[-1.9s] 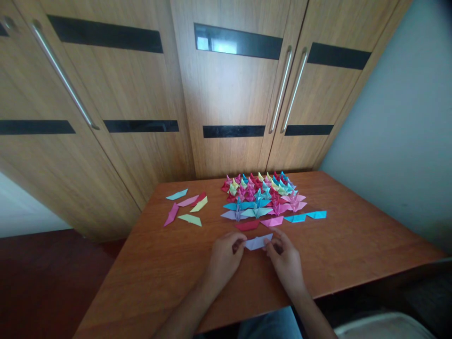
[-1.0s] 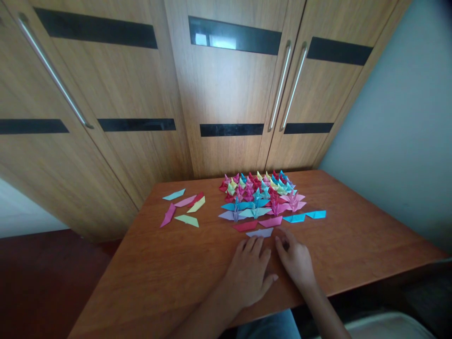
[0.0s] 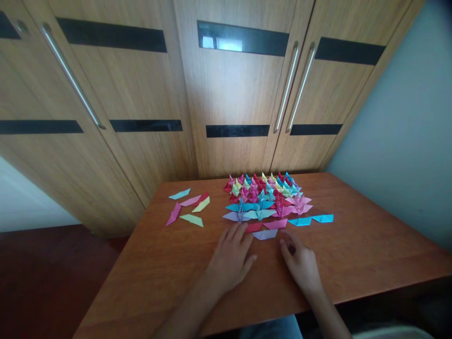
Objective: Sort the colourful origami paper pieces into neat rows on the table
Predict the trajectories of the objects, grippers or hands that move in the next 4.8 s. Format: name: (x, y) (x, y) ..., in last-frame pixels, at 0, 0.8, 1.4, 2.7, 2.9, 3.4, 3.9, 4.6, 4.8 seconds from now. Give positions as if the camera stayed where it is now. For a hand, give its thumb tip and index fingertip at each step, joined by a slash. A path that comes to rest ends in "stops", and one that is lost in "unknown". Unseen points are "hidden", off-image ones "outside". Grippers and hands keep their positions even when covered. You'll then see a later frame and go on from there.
light green paper boat: (192, 219) (196, 224) (198, 224) (239, 251) (240, 252) (294, 232) (296, 233) (290, 231) (292, 232)
left hand: (253, 256)/(255, 236) (193, 227)/(198, 223) (193, 231)/(198, 228) (239, 257)/(240, 261) (238, 257)/(240, 262) (234, 258)/(236, 261) (236, 262)/(239, 264) stops
right hand: (284, 241)/(281, 233) (283, 242)/(280, 235) (283, 242)/(279, 237) (240, 254)/(239, 259) (241, 256)/(241, 255) (298, 232)/(299, 227) (301, 232)/(307, 227) (294, 229)/(297, 223) (270, 238)/(266, 232)

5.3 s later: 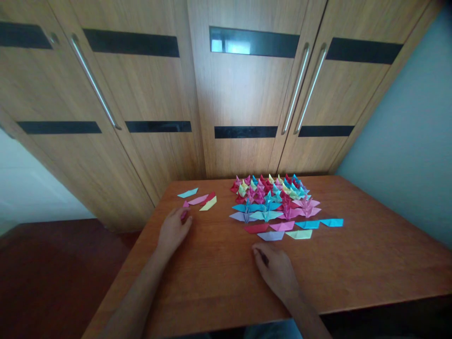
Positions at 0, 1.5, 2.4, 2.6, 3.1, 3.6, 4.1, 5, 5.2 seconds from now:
magenta paper boat: (184, 213) (250, 251) (259, 248) (297, 232) (328, 235) (326, 231) (323, 230) (328, 231) (328, 231)
left hand: (192, 217)/(192, 211) (252, 256)/(250, 255) (252, 255)/(253, 257) (249, 254)/(250, 255) (252, 259)/(253, 261) (252, 259)/(253, 261) (252, 259)/(254, 262) (216, 208)/(217, 196) (215, 212)/(217, 201)
right hand: (259, 251)/(252, 250) (257, 255)/(254, 255) (269, 246)/(266, 249) (306, 234)/(302, 235) (339, 235)/(344, 236) (334, 231)/(341, 231) (316, 230)/(320, 225) (252, 252)/(244, 251) (252, 253)/(244, 252)

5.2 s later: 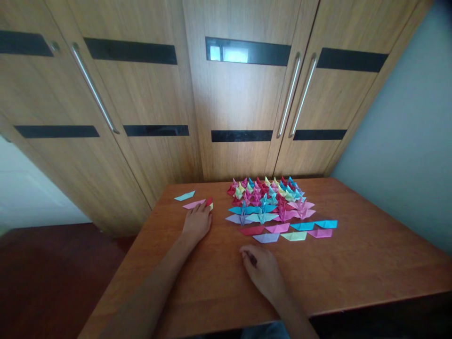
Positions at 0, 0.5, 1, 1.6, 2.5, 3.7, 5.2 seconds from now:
yellow paper boat: (210, 207) (200, 222) (202, 225) (260, 253) (262, 249) (260, 247) (259, 247)
red paper boat: (208, 202) (203, 210) (203, 210) (203, 210) (203, 210) (203, 210) (208, 213)
left hand: (211, 214)/(214, 204) (199, 226)/(201, 217) (197, 232)/(199, 226) (253, 261)/(255, 255) (284, 301)/(276, 261) (278, 296)/(271, 264) (206, 216)/(207, 213)
right hand: (248, 255)/(240, 254) (248, 254)/(240, 253) (248, 255)/(240, 252) (280, 250)/(274, 246) (277, 256)/(272, 249) (277, 255)/(271, 250) (276, 256)/(269, 253)

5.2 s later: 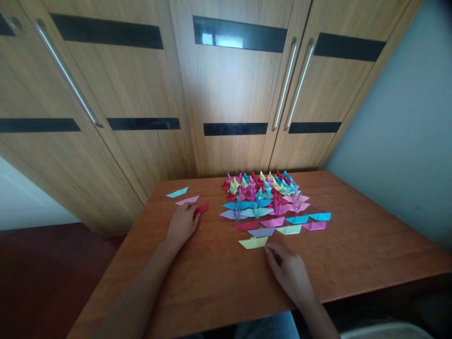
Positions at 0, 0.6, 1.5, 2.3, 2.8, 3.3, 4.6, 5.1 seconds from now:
red paper boat: (201, 210) (218, 234) (277, 246) (282, 244) (280, 239) stops
light pink paper boat: (187, 201) (187, 201) (187, 201) (187, 201) (187, 201) (187, 201) (192, 210) (231, 244)
left hand: (199, 214)/(200, 210) (219, 240)/(219, 234) (239, 264)/(242, 267) (239, 268)/(244, 269) (238, 268)/(245, 269) (239, 266)/(245, 268) (190, 214)/(192, 213) (226, 245)/(229, 253)
right hand: (270, 251)/(263, 248) (265, 250)/(260, 248) (280, 248)/(278, 254) (288, 245)/(292, 244) (286, 241)/(291, 239) (277, 241)/(277, 237) (237, 262)/(231, 266) (238, 259)/(235, 256)

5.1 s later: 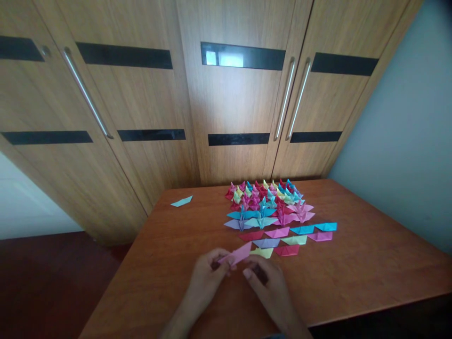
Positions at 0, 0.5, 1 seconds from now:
light pink paper boat: (237, 255) (245, 267) (319, 249)
left hand: (233, 256)/(235, 265) (240, 270)/(242, 277) (242, 281)/(246, 286)
right hand: (244, 271)/(241, 268) (248, 266)/(245, 272) (321, 248)/(332, 238)

